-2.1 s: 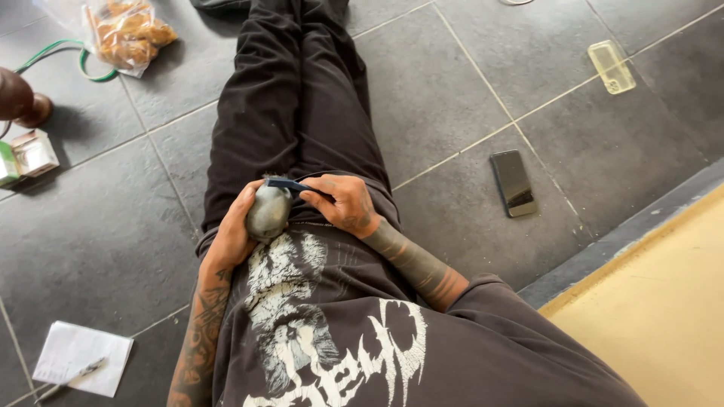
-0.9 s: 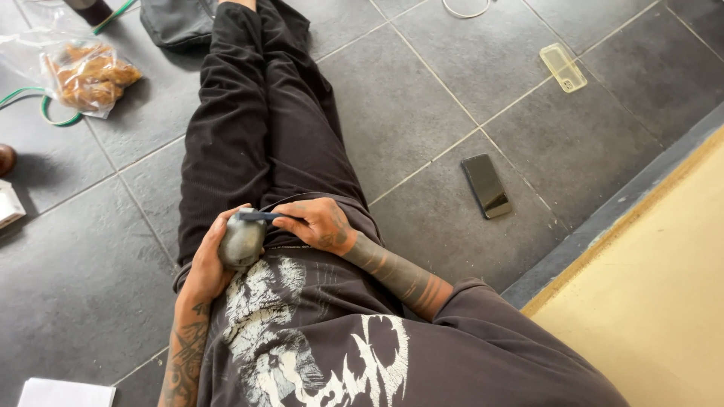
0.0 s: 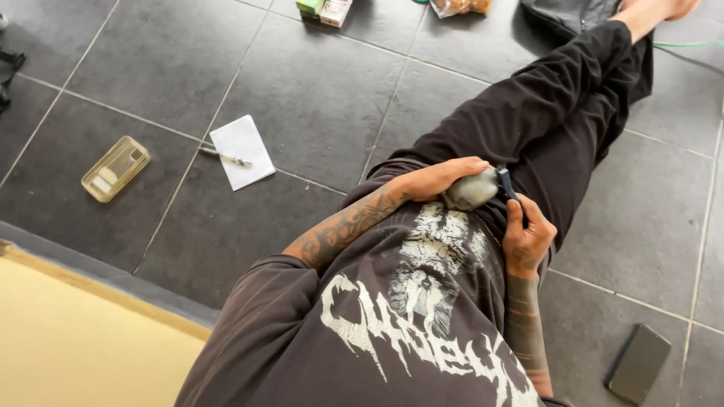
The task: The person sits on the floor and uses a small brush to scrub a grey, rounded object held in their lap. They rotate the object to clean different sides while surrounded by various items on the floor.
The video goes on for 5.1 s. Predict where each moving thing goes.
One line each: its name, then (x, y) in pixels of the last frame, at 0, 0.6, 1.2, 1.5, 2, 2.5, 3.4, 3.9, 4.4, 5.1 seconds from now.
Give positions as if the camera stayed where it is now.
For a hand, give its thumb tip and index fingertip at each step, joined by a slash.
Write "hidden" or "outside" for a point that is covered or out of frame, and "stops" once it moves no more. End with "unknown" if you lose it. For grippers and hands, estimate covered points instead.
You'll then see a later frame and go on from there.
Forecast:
small dark blue brush: (511, 193) (522, 196) (520, 197) (506, 206) (536, 205) (538, 207) (515, 206) (515, 203) (517, 198) (523, 190)
left hand: (480, 156)/(485, 161) (488, 156)/(492, 163) (490, 167)/(507, 169) (482, 179)/(498, 181) (500, 169)/(508, 175) (498, 169)/(508, 177) (488, 164)/(499, 170) (492, 160)/(500, 165) stops
right hand: (514, 199)/(511, 195) (525, 202)/(521, 198) (523, 204)/(523, 198) (510, 215)/(510, 207) (536, 215)/(538, 201) (540, 216)/(538, 205) (517, 210)/(514, 206) (520, 208)/(515, 205) (521, 205)/(517, 202) (527, 198)/(519, 197)

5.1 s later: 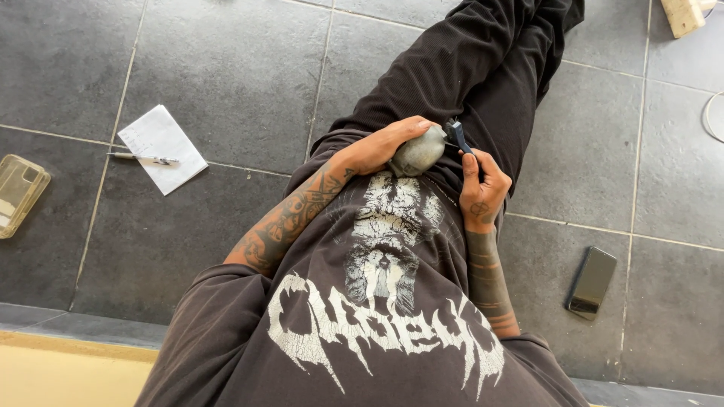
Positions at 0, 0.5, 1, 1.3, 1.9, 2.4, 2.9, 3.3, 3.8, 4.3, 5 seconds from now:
grey rounded metal object: (417, 151) (410, 143) (409, 143) (406, 142) (393, 132) (400, 144) (402, 141) (403, 139) (402, 141) (401, 142) (394, 139)
small dark blue brush: (464, 146) (450, 146) (448, 137) (446, 141) (455, 131) (453, 144) (461, 142) (458, 142) (457, 141) (466, 143) (457, 140)
left hand: (428, 113)/(437, 121) (417, 114)/(436, 115) (413, 114)/(433, 114) (409, 112)/(430, 114) (400, 104)/(413, 109) (407, 116)/(418, 128) (409, 111)/(422, 124) (411, 110)/(424, 123) (410, 110)/(424, 123) (408, 113)/(419, 123) (397, 106)/(412, 118)
right hand: (468, 154)/(460, 153) (461, 155)/(445, 157) (460, 145)/(445, 154) (456, 146)/(444, 156) (462, 144)/(457, 135) (462, 154)/(450, 151) (468, 152)/(459, 146) (468, 150)/(455, 145) (464, 154)/(457, 145) (470, 157)/(477, 129) (465, 161)/(458, 128)

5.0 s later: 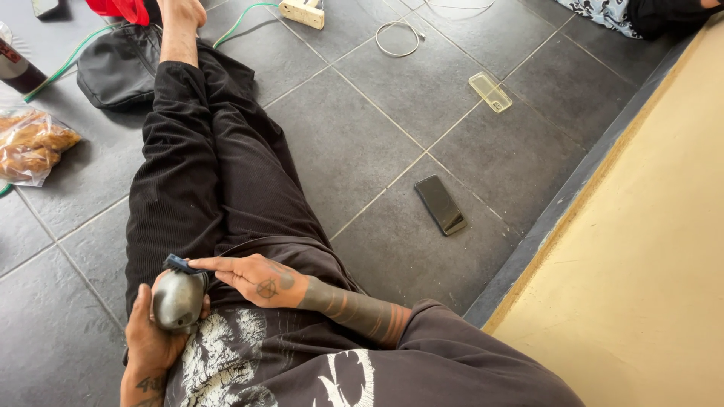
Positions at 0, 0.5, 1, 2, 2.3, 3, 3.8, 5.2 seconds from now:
grey rounded metal object: (178, 298) (171, 303) (177, 302) (198, 295) (198, 294) (196, 295) stops
small dark blue brush: (196, 270) (190, 274) (193, 272) (226, 263) (228, 264) (223, 261) (224, 268) (228, 276)
left hand: (144, 284)/(180, 267) (146, 292)/(170, 271) (153, 289)/(169, 270) (176, 283)/(195, 257) (175, 283)/(195, 258) (178, 284)/(195, 261) stops
right hand: (220, 274)/(189, 262) (223, 281)/(184, 267) (212, 279)/(185, 265) (241, 262)/(217, 254) (241, 264)/(218, 256) (240, 261)/(215, 253) (242, 267)/(217, 261) (239, 285)/(221, 271)

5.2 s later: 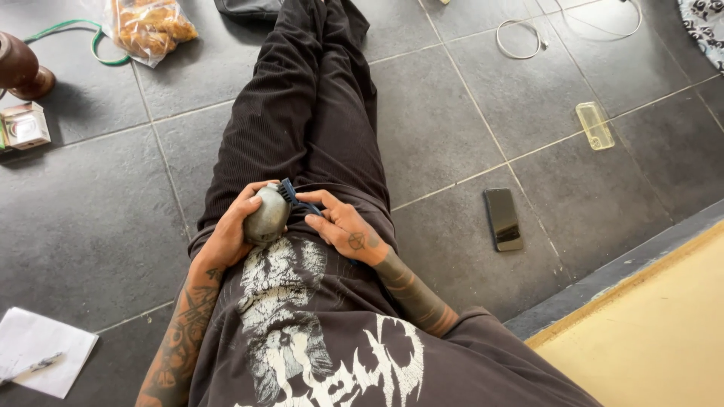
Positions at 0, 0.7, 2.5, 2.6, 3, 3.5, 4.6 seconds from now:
small dark blue brush: (302, 205) (625, 102) hidden outside (312, 186) (320, 181) (286, 200)
left hand: (258, 198)/(276, 181) (260, 199)/(279, 185) (254, 197)/(273, 183) (254, 197)/(273, 183) (247, 197)/(270, 179) (257, 209)/(267, 181) (245, 191)/(261, 177)
right hand: (309, 217)/(297, 198) (623, 97)/(673, 70) outside (437, 6)/outside (325, 197)/(317, 167) (331, 195)/(324, 168) (294, 207)/(280, 186)

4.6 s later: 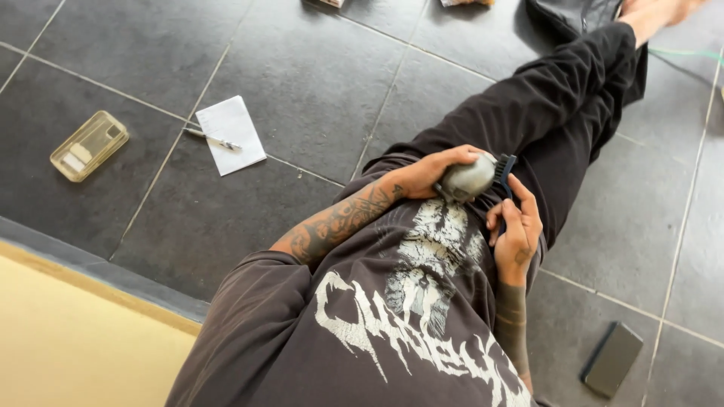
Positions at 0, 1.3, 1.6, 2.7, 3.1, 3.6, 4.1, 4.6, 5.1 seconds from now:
small dark blue brush: (505, 189) (500, 173) (502, 183) (501, 187) (503, 188) (507, 186) (516, 184) (511, 180) (498, 177)

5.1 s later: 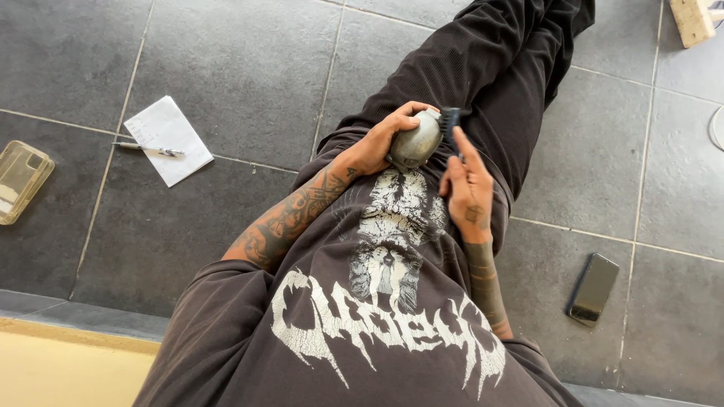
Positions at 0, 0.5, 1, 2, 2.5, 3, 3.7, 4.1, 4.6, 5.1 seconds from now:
small dark blue brush: (452, 138) (450, 140) (456, 142) (452, 160) (447, 164) (445, 165) (457, 159) (442, 168) stops
left hand: (416, 120)/(436, 108) (417, 120)/(437, 108) (421, 110)/(438, 108) (426, 106)/(437, 110) (427, 108)/(437, 113) stops
right hand: (459, 157)/(461, 128) (458, 159)/(458, 131) (463, 162)/(461, 135) (460, 179)/(458, 152) (457, 183)/(455, 154) (456, 185)/(454, 156) (460, 185)/(457, 157) (452, 190)/(446, 162) stops

